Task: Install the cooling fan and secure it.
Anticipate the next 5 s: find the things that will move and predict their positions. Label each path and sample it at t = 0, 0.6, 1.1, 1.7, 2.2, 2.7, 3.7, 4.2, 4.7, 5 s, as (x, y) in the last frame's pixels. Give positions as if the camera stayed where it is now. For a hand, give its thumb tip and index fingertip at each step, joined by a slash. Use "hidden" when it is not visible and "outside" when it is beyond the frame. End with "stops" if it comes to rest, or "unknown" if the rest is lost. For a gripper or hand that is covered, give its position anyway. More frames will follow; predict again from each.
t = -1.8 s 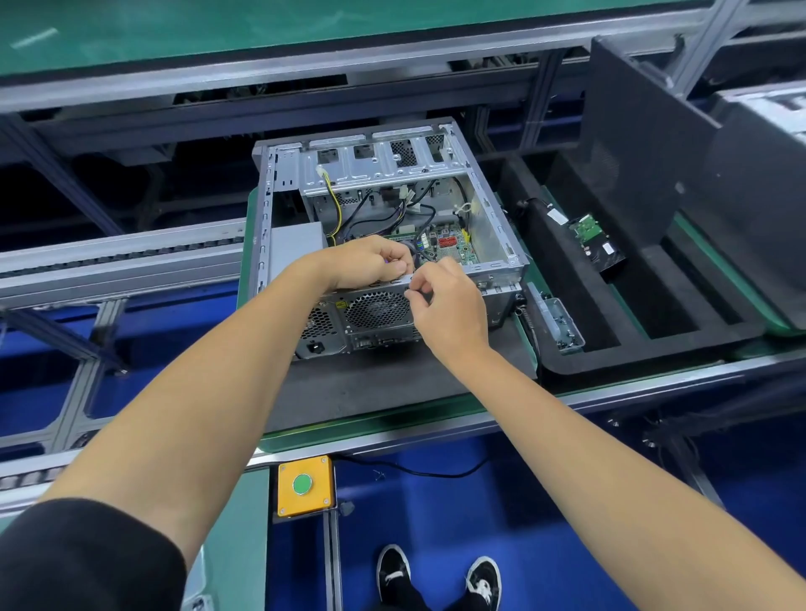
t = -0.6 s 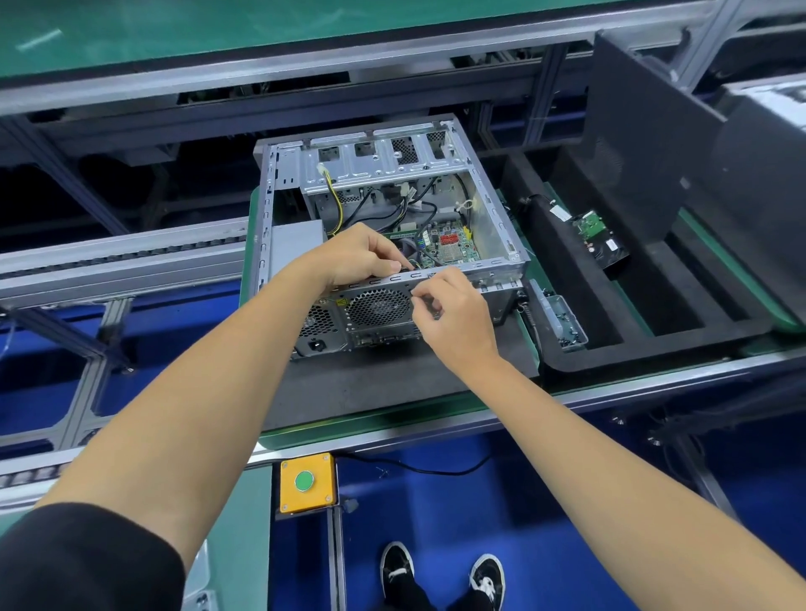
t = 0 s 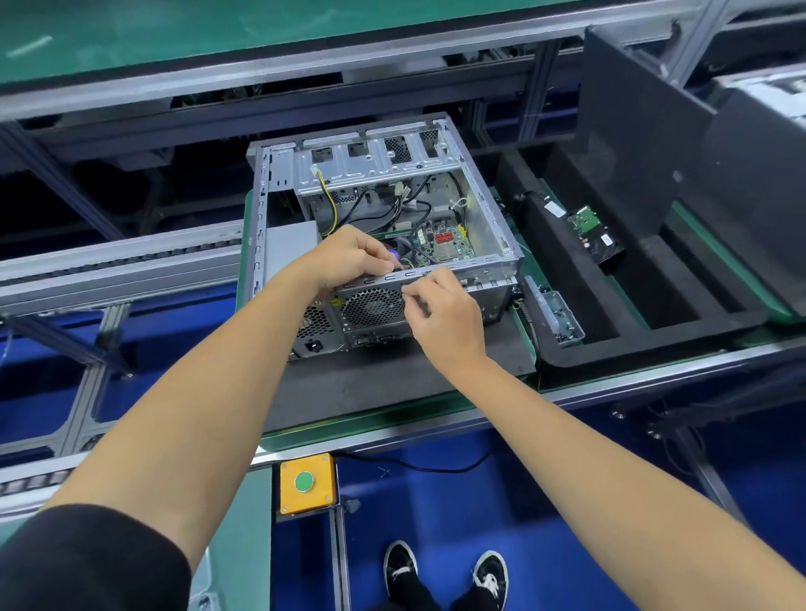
black corded electric screwdriver: hidden (515, 295) (515, 295) (515, 295) (515, 295) (515, 295) (516, 293) (513, 293) (517, 295) (524, 281)
left hand: (387, 271)/(399, 273) (389, 271)/(396, 272) (390, 272)/(399, 272) (388, 263)/(401, 271) (399, 284)/(402, 263) (400, 283)/(403, 263) (402, 283)/(403, 262) stops
right hand: (410, 297)/(407, 296) (410, 290)/(407, 294) (407, 290)/(407, 293) (410, 287)/(418, 290) (412, 288)/(415, 290) (416, 290)/(423, 291) (515, 259)/(515, 257) (505, 256)/(501, 258) (511, 255)/(510, 268) (510, 230)/(523, 255)

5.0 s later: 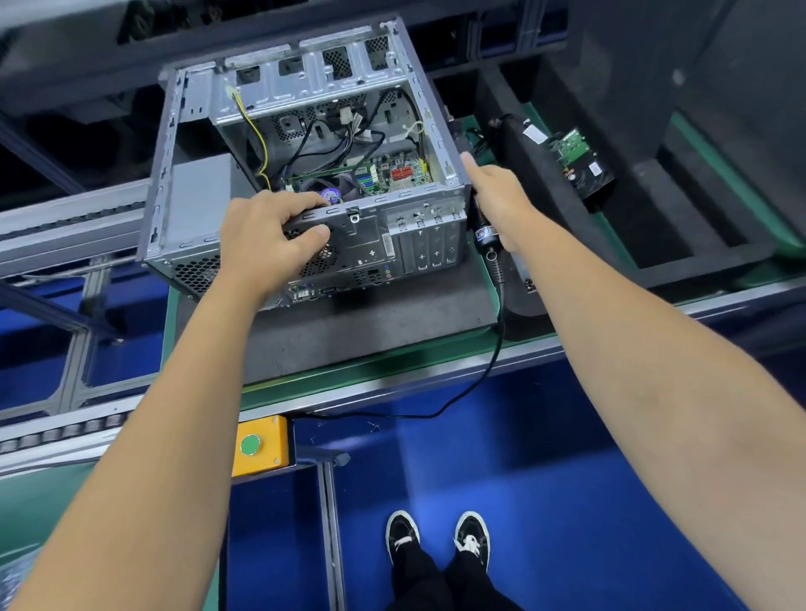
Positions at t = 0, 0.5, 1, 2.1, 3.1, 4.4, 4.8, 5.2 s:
black corded electric screwdriver: (479, 217) (479, 169) (381, 280) (376, 352) (374, 350) (369, 353) stops
left hand: (323, 224)/(329, 199) (324, 225)/(327, 199) (321, 225)/(321, 195) (321, 225)/(321, 195) (303, 230)/(332, 227) (304, 230)/(333, 228) (297, 233)/(331, 231) (295, 233)/(329, 231)
right hand: (464, 154)/(478, 185) (456, 178)/(473, 160) (335, 269)/(353, 260) (343, 394)/(338, 300) (335, 392)/(329, 299) (327, 386)/(325, 293) (329, 383)/(325, 295) (315, 377)/(329, 287)

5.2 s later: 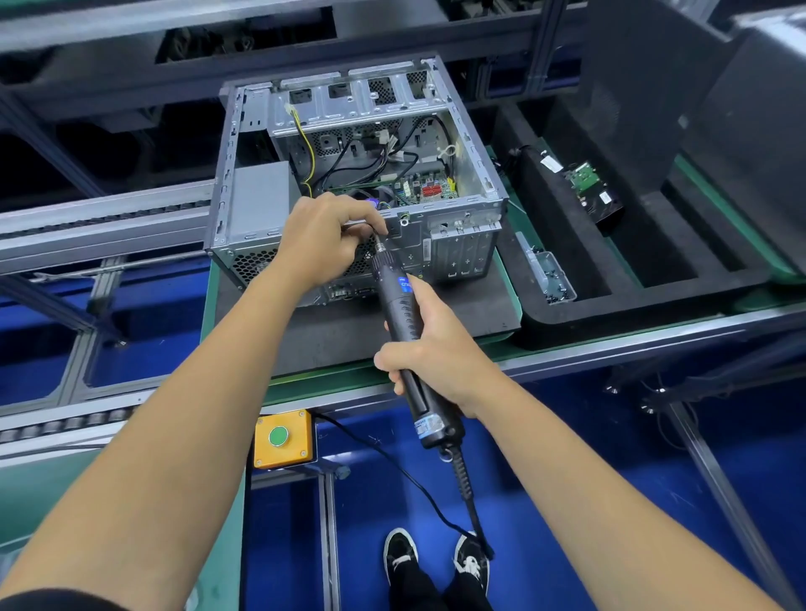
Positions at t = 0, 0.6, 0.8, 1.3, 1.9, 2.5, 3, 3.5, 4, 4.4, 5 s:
black corded electric screwdriver: (409, 344) (386, 348) (389, 348) (392, 346) (402, 350) (412, 347) (414, 346) (417, 355) (417, 357) (413, 353) (412, 347)
left hand: (350, 232)/(381, 231) (356, 228)/(384, 230) (354, 231)/(381, 231) (363, 231)/(381, 233) (348, 234)/(378, 234) (362, 239)/(384, 235) (344, 235)/(369, 206) (353, 212)/(370, 212) (365, 206)/(357, 211) (365, 191)/(358, 201) (377, 199)/(373, 203)
right hand: (374, 356)/(384, 280) (354, 312)/(358, 290) (354, 310)/(359, 290) (357, 314)/(360, 288) (369, 321)/(372, 282) (375, 335)/(373, 288) (379, 342)/(377, 289) (382, 353)/(380, 295) (383, 354)/(378, 297) (379, 351)/(374, 294) (378, 345)/(374, 293)

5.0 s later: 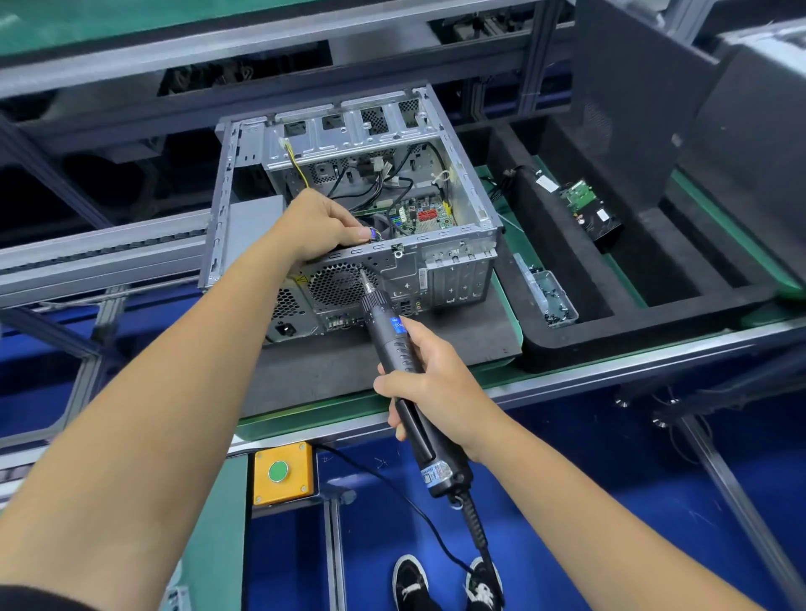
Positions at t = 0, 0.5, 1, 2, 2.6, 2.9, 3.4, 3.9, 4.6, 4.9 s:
left hand: (371, 231)/(366, 236) (369, 236)/(368, 244) (366, 235)/(366, 246) (363, 238)/(359, 249) (355, 242)/(366, 248) (360, 267)/(369, 235) (366, 269)/(371, 233) stops

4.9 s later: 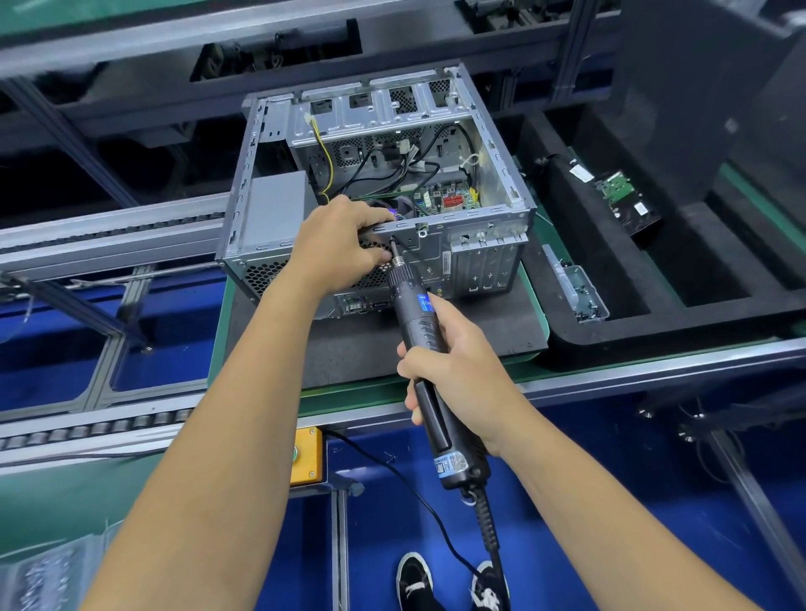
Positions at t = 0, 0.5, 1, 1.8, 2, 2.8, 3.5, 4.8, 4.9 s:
black corded electric screwdriver: (429, 369) (430, 368) (420, 369) (405, 364) (418, 367) (439, 281) (460, 240) (645, 220) (636, 229)
left hand: (389, 249)/(394, 207) (397, 230)/(397, 213) (380, 229)/(393, 206) (379, 228)/(396, 213) (386, 225)/(395, 213) (383, 215)/(350, 234) (393, 202)/(390, 219) (570, 212)/(569, 217) (560, 226)/(559, 228)
right hand: (399, 365)/(391, 306) (403, 382)/(404, 310) (390, 386)/(384, 313) (376, 372)/(378, 343) (384, 366)/(372, 334) (401, 276)/(399, 252) (427, 237)/(432, 219) (618, 216)/(626, 206) (611, 223)/(621, 212)

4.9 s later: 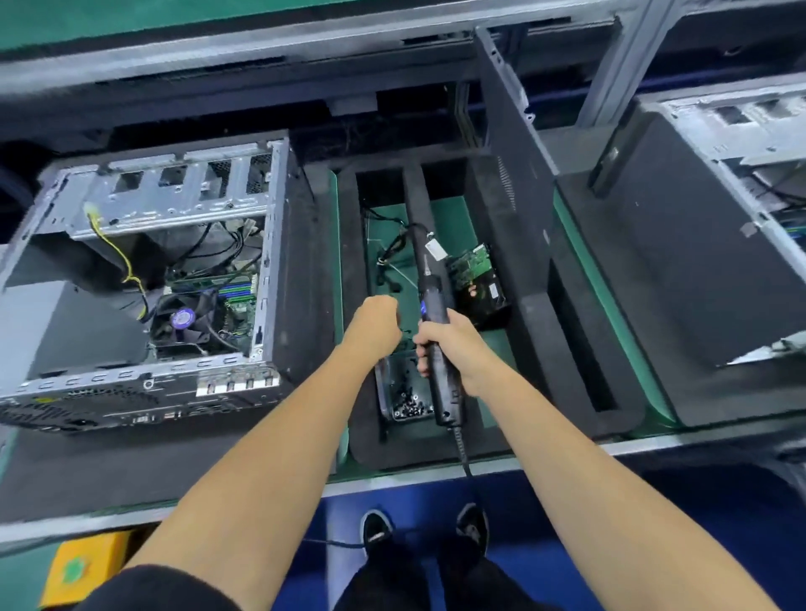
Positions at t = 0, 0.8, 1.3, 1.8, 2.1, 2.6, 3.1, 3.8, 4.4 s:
left hand: (384, 325)/(389, 322) (402, 303)/(408, 308) (400, 313)/(406, 319) (393, 312)/(401, 315) (398, 321)/(403, 322) (399, 323)/(405, 323) (398, 318)/(403, 317) (394, 317)/(400, 316) (407, 358)/(407, 354)
right hand: (416, 339)/(425, 327) (407, 346)/(408, 335) (406, 346)/(410, 337) (408, 346)/(412, 337) (413, 347)/(418, 339) stops

